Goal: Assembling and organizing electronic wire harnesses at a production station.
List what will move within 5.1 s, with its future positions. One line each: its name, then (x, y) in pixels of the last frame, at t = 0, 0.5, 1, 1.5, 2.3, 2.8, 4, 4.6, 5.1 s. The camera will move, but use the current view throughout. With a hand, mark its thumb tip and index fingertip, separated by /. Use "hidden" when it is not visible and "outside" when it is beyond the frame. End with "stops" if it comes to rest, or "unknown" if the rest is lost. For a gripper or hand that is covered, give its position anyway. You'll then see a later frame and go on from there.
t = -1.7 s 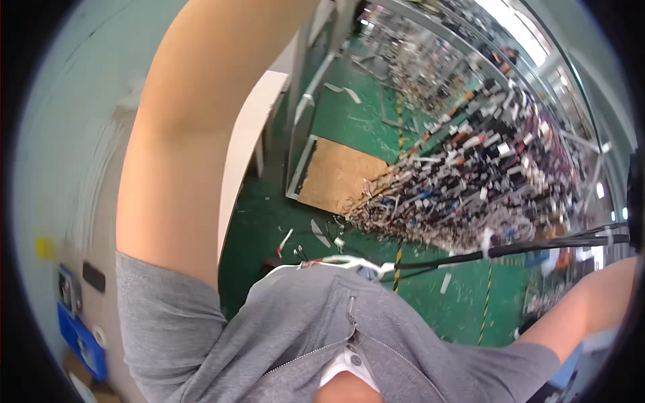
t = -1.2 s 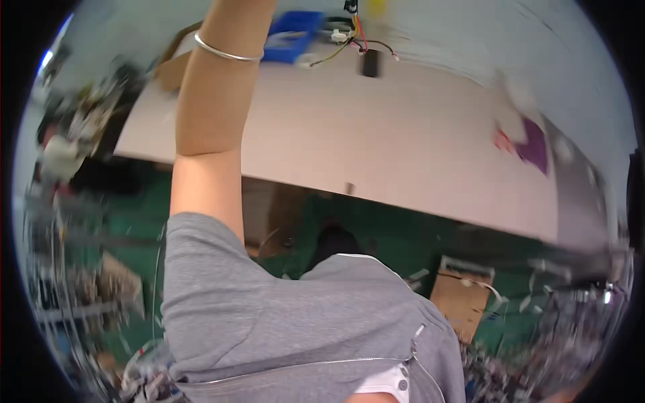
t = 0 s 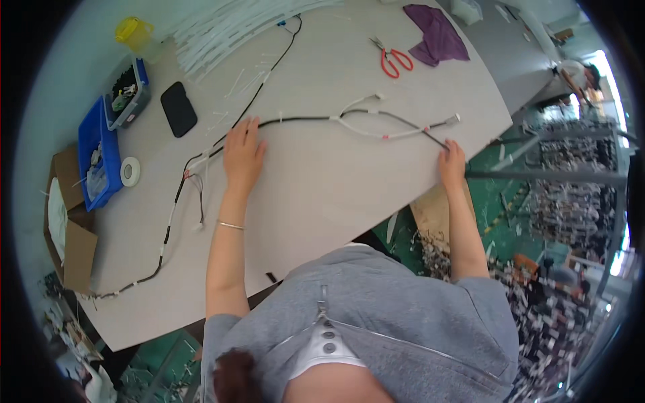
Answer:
black and white branched wire harness: (264, 123) (294, 140) (253, 158) (268, 170) (264, 174) (267, 177) (294, 182) (318, 173) (316, 176)
long translucent plastic strip: hidden hidden hidden hidden (309, 12) (419, 93) (406, 122) (407, 115) (407, 115)
left hand: (261, 142)/(257, 123) (215, 172)/(212, 165) (299, 161)/(292, 145) (318, 213)/(297, 205) (299, 162)/(289, 148) (289, 154)/(287, 150) (382, 138)/(376, 126) (402, 118)/(400, 120) (406, 115)/(399, 118)
right hand: (445, 152)/(449, 140) (442, 113)/(446, 108) (455, 148)/(454, 141) (451, 69)/(445, 62) (311, 16)/(304, 11) (420, 82)/(420, 86) (417, 131)/(416, 122) (416, 124)/(415, 117) (414, 123)/(413, 118)

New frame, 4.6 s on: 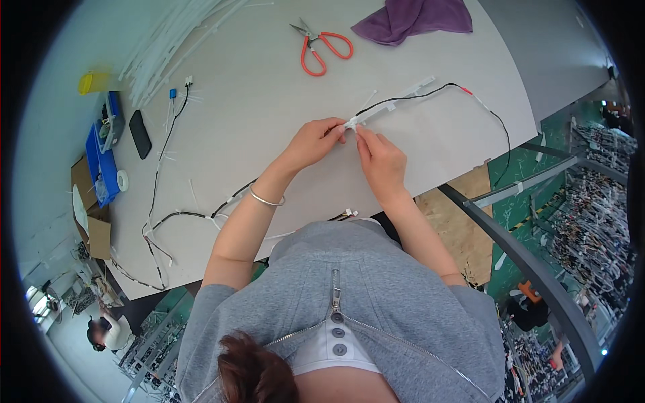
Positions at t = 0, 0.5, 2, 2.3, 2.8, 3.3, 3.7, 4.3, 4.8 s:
long translucent plastic strip: (351, 124) (352, 124) (343, 125) (348, 128) (348, 130) (331, 110) (336, 109) (339, 111) (342, 113)
left hand: (342, 129)/(348, 128) (347, 126)/(346, 126) (340, 124)/(345, 130) (347, 131)/(348, 130) (344, 136)/(350, 136) (321, 117)/(332, 115) (322, 114)/(331, 111) (330, 117)/(338, 111) (336, 121)/(339, 111)
right hand: (360, 139)/(358, 130) (357, 137)/(357, 130) (399, 97)/(376, 87) (382, 98)/(373, 97) (393, 95)/(382, 100) (381, 101)/(389, 102) (352, 123)/(359, 121) (351, 129)/(347, 116) (342, 114)/(346, 103)

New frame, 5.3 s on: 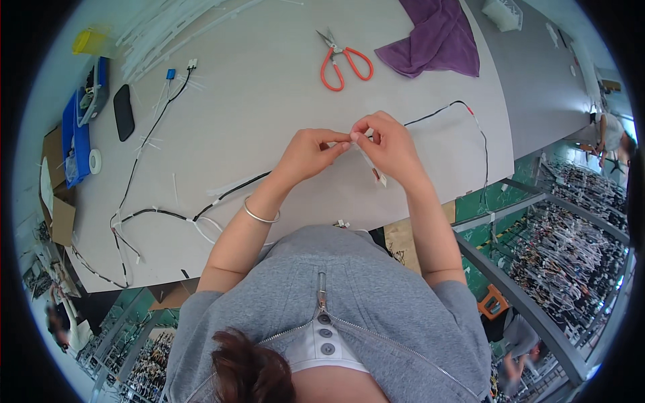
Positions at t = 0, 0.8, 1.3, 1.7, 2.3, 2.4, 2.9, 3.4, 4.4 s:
black and white branched wire harness: (192, 220) (195, 222) (196, 221) (196, 219) (193, 219) (192, 222) (192, 224) (199, 232) (211, 244)
red-handled scissors: (342, 58) (342, 58) (342, 58) (342, 58) (336, 56) (333, 57) (377, 55) (358, 189) (353, 153)
long translucent plastic strip: (353, 140) (349, 138) (354, 137) (353, 135) (355, 145) (354, 144) (361, 148) (364, 141) (353, 127)
left hand: (347, 148)/(351, 138) (343, 148)/(344, 137) (345, 145)/(348, 135) (344, 144)/(350, 131) (292, 177)/(285, 155) (286, 179)/(280, 163) (322, 157)/(310, 162) (326, 159)/(315, 165) (299, 156)/(306, 165)
right hand: (359, 134)/(363, 132) (352, 127)/(352, 123) (353, 120)/(353, 120) (352, 121)/(352, 120) (331, 68)/(340, 47) (334, 67)/(341, 46) (375, 65)/(377, 47) (344, 178)/(355, 175) (336, 141)/(354, 136)

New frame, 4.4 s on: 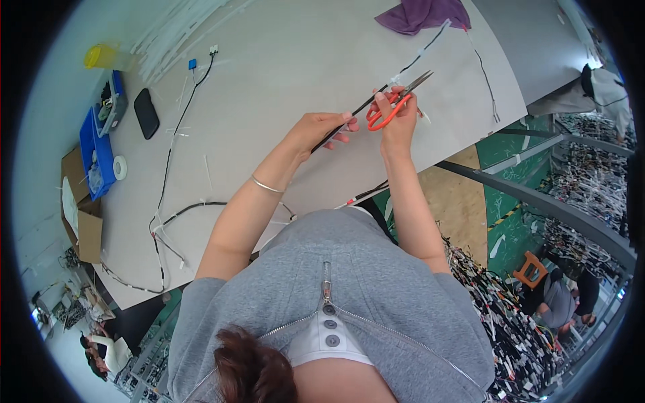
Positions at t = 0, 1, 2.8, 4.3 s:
black and white branched wire harness: (270, 204) (248, 206) (254, 215) (247, 204)
red-handled scissors: (396, 102) (346, 138) (332, 138) (282, 109)
long translucent plastic strip: (388, 85) (400, 81) (383, 72) (360, 95)
left hand: (347, 112)/(352, 124) (314, 140)/(322, 142) (301, 154)/(309, 148) (294, 172)/(297, 174)
right hand: (379, 94)/(393, 89) (333, 128)/(349, 124) (321, 142)/(341, 125) (306, 104)/(292, 90)

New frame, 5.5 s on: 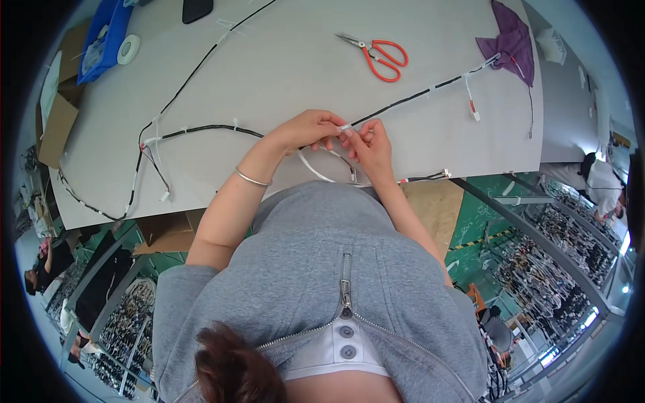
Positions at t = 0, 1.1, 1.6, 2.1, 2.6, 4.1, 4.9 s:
black and white branched wire harness: (292, 145) (293, 146) (294, 145) (295, 145) (298, 146) (287, 135) (283, 124)
red-handled scissors: (376, 53) (376, 53) (376, 53) (376, 53) (376, 53) (429, 85) (420, 90)
long translucent plastic strip: (431, 93) (432, 90) (433, 91) (433, 92) (432, 91) (421, 91) (411, 88)
left hand: (341, 130)/(346, 130) (341, 128)/(344, 121) (340, 129)/(344, 124) (344, 130)/(344, 125) (343, 132)/(340, 121) (362, 115)/(366, 108) (359, 110)/(363, 103)
right hand: (349, 130)/(361, 133) (346, 133)/(357, 103) (347, 121)/(350, 112) (345, 100)/(349, 96) (338, 106)/(341, 104) (431, 85)/(414, 72) (429, 97)/(412, 85)

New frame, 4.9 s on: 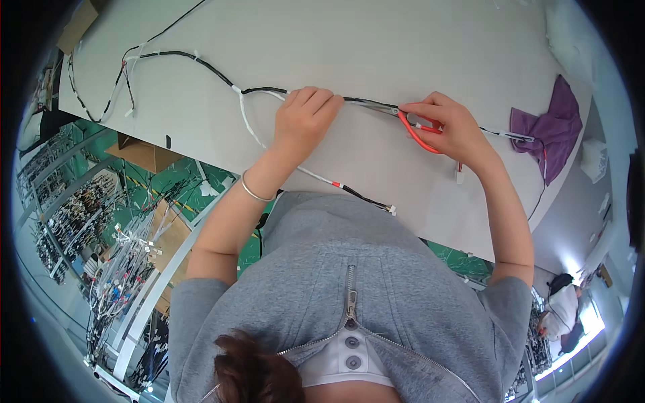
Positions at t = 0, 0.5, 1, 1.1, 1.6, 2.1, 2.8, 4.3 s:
black and white branched wire harness: (241, 92) (243, 91) (243, 91) (242, 91) (244, 93) (245, 94) (254, 91) (109, 402)
red-handled scissors: (408, 118) (405, 118) (401, 111) (399, 113) (415, 120) (405, 115) (495, 56) hidden
left hand: (332, 108)/(338, 102) (337, 104)/(341, 100) (340, 103)/(341, 99) (340, 101)/(340, 98) (342, 101)/(342, 98) (343, 104)/(346, 96) (314, 93)/(321, 79) outside
right hand: (421, 131)/(407, 108) (422, 120)/(402, 102) (414, 127)/(394, 106) (416, 123)/(394, 108) (427, 127)/(413, 107) (418, 124)/(403, 104) (482, 67)/(495, 51) (95, 385)/(92, 387)

